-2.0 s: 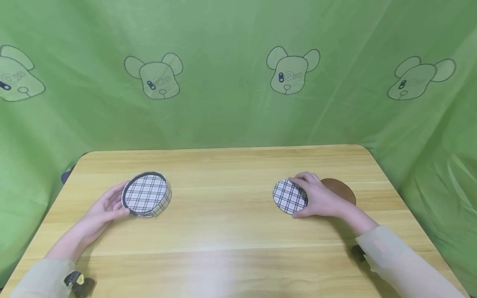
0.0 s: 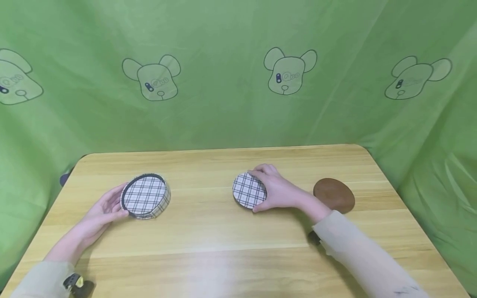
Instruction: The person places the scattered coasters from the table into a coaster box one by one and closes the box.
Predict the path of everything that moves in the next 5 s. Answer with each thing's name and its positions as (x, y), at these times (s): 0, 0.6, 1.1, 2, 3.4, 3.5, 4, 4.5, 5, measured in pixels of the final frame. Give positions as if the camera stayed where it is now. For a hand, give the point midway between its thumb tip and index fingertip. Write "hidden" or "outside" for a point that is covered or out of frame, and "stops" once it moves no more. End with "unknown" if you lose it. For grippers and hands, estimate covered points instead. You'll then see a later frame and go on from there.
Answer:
plaid round coaster: (250, 190) (235, 191) (222, 192) (203, 193) (172, 192) (168, 192) (152, 189) (144, 190) (142, 192)

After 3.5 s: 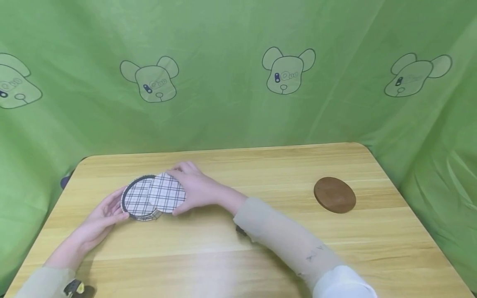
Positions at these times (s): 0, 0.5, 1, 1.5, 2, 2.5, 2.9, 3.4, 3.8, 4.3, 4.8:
plaid round coaster: (168, 193) (152, 191) (144, 191) (142, 194) stops
right hand: (183, 190) (168, 190) (160, 188) (157, 191) (155, 193) (156, 193) (157, 192) (159, 191) (163, 189) (173, 187) (188, 184)

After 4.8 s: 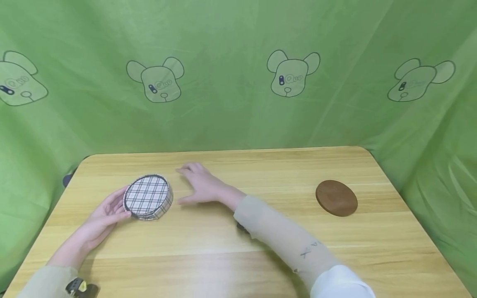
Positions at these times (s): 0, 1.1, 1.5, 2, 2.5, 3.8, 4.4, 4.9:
right hand: (191, 184) (227, 175) (240, 171) (257, 170) (275, 171) (315, 180) (334, 189) (340, 194)

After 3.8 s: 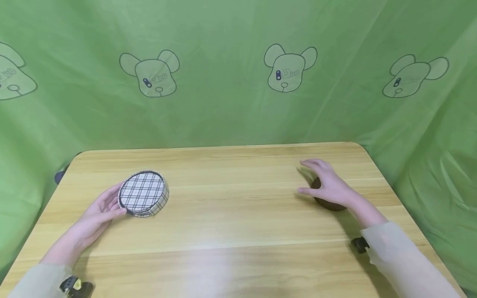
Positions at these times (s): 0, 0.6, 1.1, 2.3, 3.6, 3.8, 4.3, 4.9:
brown round coaster: (330, 194) (330, 194) (330, 194) (330, 194) (321, 190) (317, 188) (301, 182) (284, 178)
right hand: (311, 176) (329, 184) (336, 189) (340, 194) (331, 189) (327, 187) (312, 181) (296, 177)

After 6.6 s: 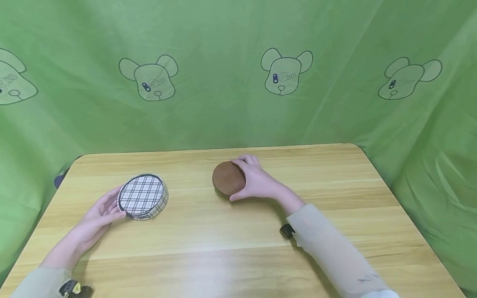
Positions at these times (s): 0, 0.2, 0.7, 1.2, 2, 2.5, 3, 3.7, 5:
brown round coaster: (230, 178) (224, 179) (207, 180) (193, 183) (171, 190) (156, 193) (144, 193) (137, 194) (136, 194)
right hand: (243, 179) (237, 179) (222, 180) (208, 183) (186, 189) (172, 192) (160, 191) (153, 192) (152, 191)

